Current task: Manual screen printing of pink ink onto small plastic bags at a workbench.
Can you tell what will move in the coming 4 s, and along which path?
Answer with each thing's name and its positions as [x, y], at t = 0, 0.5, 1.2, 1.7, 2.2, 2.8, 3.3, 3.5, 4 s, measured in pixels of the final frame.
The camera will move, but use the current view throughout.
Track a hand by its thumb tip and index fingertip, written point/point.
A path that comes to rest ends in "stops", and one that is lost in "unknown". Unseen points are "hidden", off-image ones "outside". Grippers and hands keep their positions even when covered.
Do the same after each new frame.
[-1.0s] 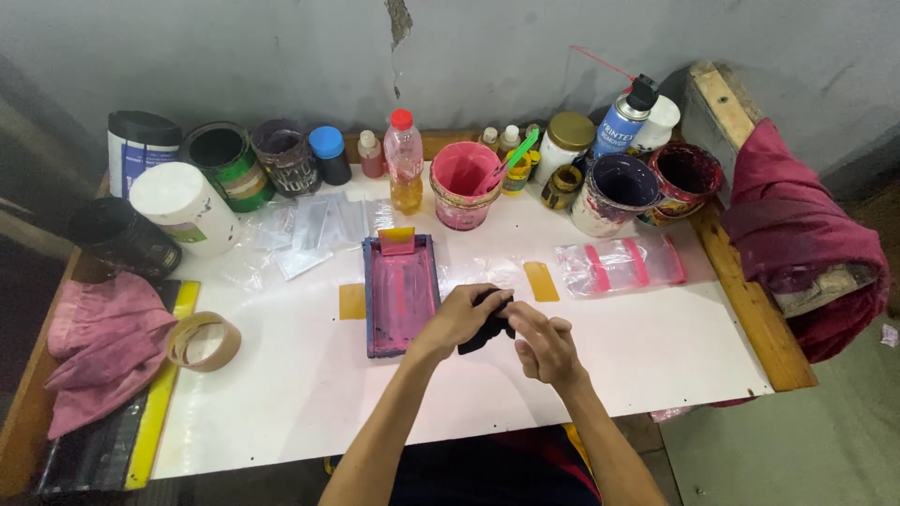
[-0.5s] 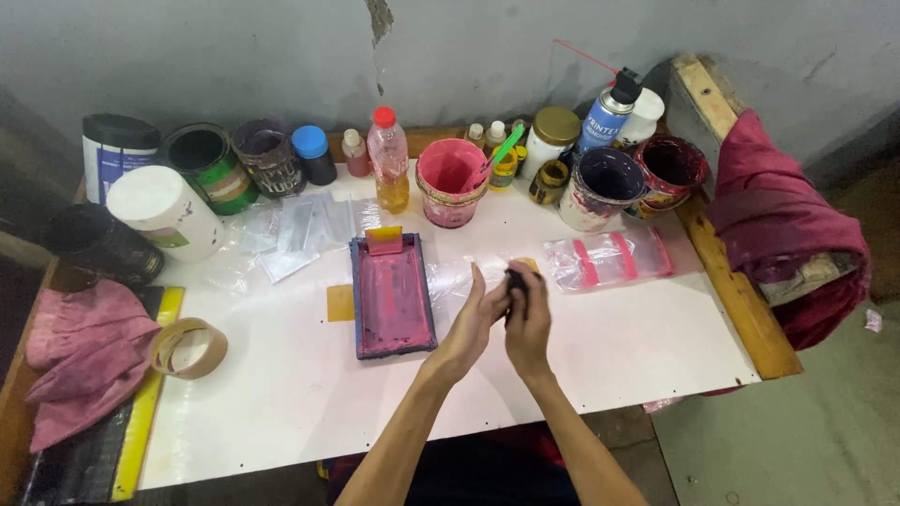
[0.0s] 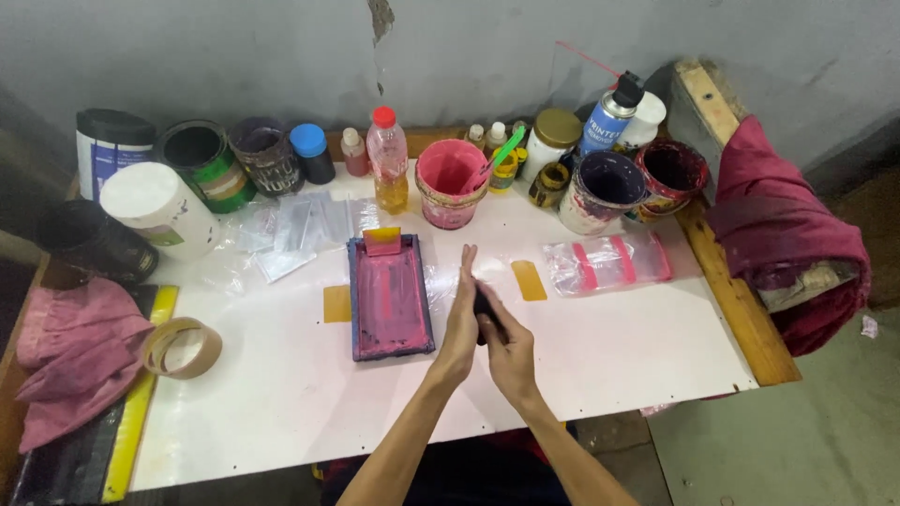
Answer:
black cloth rag: [487, 315] [562, 316] [576, 341] stops
small yellow squeegee with pink ink: [381, 240] [381, 240] [381, 240] [381, 240] [380, 250] [378, 261] [385, 324] [385, 321] [381, 255]
left hand: [462, 268]/[473, 242] [426, 269]/[404, 240] [339, 281]/[349, 263] [357, 308]/[355, 274] [359, 314]/[357, 281] [357, 315]/[352, 287] [358, 312]/[351, 276] stops
right hand: [483, 313]/[482, 279] [552, 318]/[564, 295] [498, 311]/[487, 299] [392, 232]/[382, 213] [388, 249]/[386, 241] [392, 261]/[387, 262] [405, 330]/[396, 327] [407, 326]/[396, 323] [393, 252]/[388, 249]

